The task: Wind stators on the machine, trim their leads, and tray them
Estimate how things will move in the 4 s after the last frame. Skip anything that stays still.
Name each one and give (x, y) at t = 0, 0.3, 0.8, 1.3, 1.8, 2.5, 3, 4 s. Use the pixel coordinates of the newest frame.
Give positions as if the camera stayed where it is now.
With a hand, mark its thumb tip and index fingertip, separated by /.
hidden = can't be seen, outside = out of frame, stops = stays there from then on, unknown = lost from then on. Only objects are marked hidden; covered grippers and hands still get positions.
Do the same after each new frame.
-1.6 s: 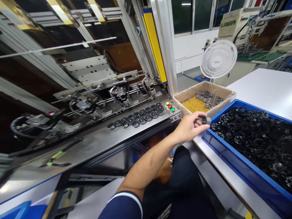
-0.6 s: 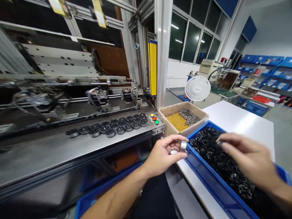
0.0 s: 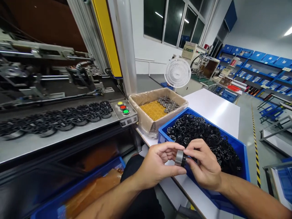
silver metal stator core: (179, 158) (175, 157) (172, 152) (165, 145) (163, 145) (178, 154) (174, 153) (173, 153)
black plastic stator end cap: (184, 160) (180, 159) (175, 155) hidden hidden hidden hidden hidden
left hand: (186, 176)/(184, 150) (183, 177)/(180, 149) (175, 160)/(178, 144) (171, 149)/(171, 142) (168, 151)/(168, 137) (186, 171)/(182, 148) (184, 170)/(179, 146) (183, 171)/(180, 148)
right hand: (190, 158)/(183, 153) (183, 163)/(180, 152) (176, 165)/(178, 146) (205, 131)/(201, 129) (201, 133)/(201, 130) (182, 153)/(183, 152) (181, 159)/(179, 149) (182, 161)/(178, 148)

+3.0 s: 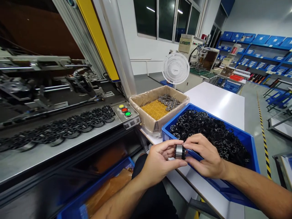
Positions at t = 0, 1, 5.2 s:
right hand: (187, 156)/(183, 147) (187, 159)/(181, 147) (192, 142)/(194, 140)

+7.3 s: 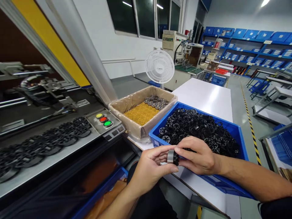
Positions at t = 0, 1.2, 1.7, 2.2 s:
silver metal stator core: (171, 156) (153, 157) (164, 153) (171, 154)
left hand: (182, 174)/(177, 148) (162, 157)/(162, 148) (172, 160)/(169, 140) (181, 164)/(176, 143)
right hand: (180, 163)/(175, 152) (200, 120)/(201, 120) (179, 152)/(183, 152) (179, 158)/(179, 156)

